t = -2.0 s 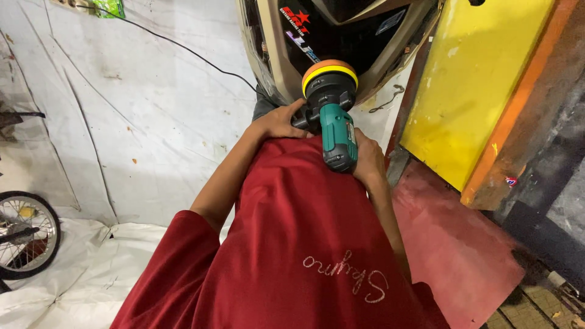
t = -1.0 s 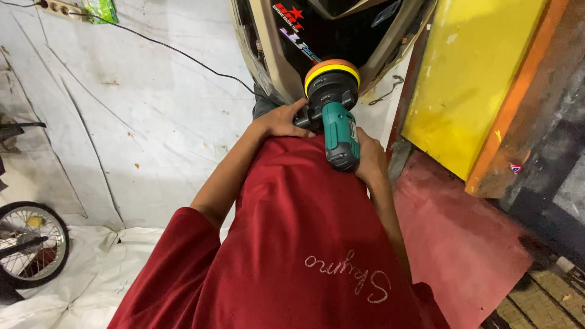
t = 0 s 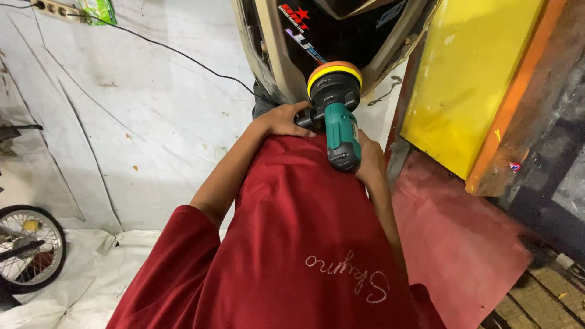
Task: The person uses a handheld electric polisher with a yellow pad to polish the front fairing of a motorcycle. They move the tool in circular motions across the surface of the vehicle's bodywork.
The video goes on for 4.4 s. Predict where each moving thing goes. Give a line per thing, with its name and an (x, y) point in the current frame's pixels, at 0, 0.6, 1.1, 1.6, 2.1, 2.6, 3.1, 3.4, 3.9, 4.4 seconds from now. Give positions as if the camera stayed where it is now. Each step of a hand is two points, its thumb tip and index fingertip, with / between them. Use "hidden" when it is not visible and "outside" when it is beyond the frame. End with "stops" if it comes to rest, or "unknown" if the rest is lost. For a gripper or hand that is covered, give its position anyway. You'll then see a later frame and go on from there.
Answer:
left hand: (311, 138)/(311, 105) (310, 137)/(312, 103) (305, 136)/(298, 109) outside outside/(319, 327) outside/(315, 321) (291, 137)/(285, 111) (308, 133)/(304, 117) (311, 132)/(309, 128) (313, 133)/(315, 112)

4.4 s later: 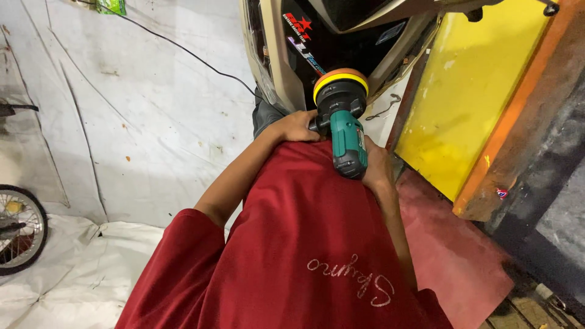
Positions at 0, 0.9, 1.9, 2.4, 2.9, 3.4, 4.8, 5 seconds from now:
left hand: (319, 139)/(322, 119) (322, 139)/(321, 107) (321, 139)/(321, 108) (322, 139)/(322, 108) stops

